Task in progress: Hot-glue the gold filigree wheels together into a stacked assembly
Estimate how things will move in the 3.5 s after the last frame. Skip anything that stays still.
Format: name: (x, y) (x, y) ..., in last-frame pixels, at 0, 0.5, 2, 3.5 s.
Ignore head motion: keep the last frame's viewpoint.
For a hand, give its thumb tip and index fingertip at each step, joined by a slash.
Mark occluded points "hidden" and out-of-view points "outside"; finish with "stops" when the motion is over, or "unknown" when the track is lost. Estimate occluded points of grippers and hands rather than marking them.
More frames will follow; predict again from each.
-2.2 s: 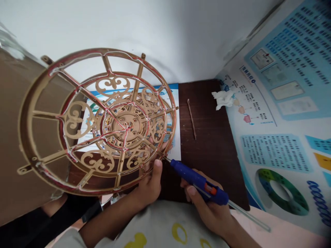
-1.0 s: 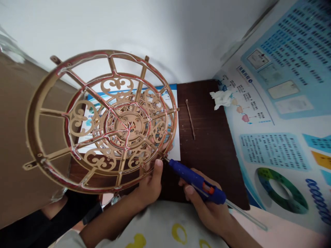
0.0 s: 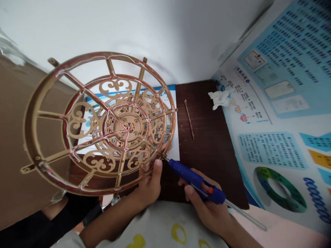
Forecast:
gold filigree wheel with red wires: (121, 129) (120, 128) (117, 135) (161, 142)
blue hot glue gun: (198, 184) (198, 185) (232, 172) (218, 174)
left hand: (160, 160)/(171, 152) (161, 161)/(171, 153) (154, 174)/(164, 154) (193, 218)/(190, 170)
right hand: (182, 182)/(181, 187) (184, 183)/(181, 187) (226, 176)/(241, 204) (213, 228)/(192, 218)

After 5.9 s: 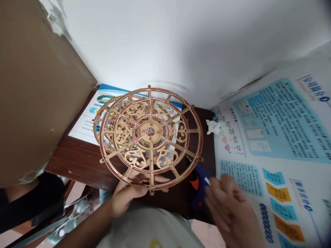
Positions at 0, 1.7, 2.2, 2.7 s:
gold filigree wheel with red wires: (150, 132) (152, 139) (149, 134) (132, 121)

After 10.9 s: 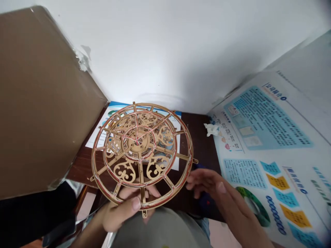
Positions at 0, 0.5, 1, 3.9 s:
gold filigree wheel with red wires: (140, 142) (142, 142) (144, 142) (150, 155)
left hand: (138, 202)/(157, 202) (149, 200)/(161, 192) (153, 202)/(162, 201) unknown
right hand: (215, 181)/(193, 178) (185, 186)/(174, 172) (182, 180)/(175, 174) (214, 163)/(195, 159)

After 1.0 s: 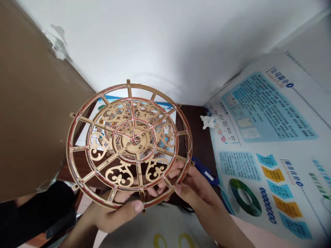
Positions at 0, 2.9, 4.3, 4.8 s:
gold filigree wheel with red wires: (133, 140) (140, 153) (150, 170) (152, 169)
right hand: (172, 180)/(166, 173) (207, 160)/(188, 155) (188, 162)/(185, 157) (198, 135)/(176, 138)

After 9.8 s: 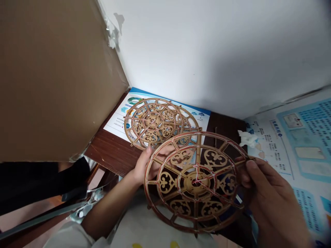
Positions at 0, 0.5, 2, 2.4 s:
gold filigree wheel with red wires: (196, 183) (202, 182) (208, 186) (201, 186)
left hand: (150, 147)/(184, 148) (153, 171)/(169, 183) (172, 198)/(168, 195) (172, 202)/(166, 199)
right hand: (240, 159)/(244, 174) (245, 166)/(250, 178) (272, 180)/(272, 192) (258, 174)/(255, 181)

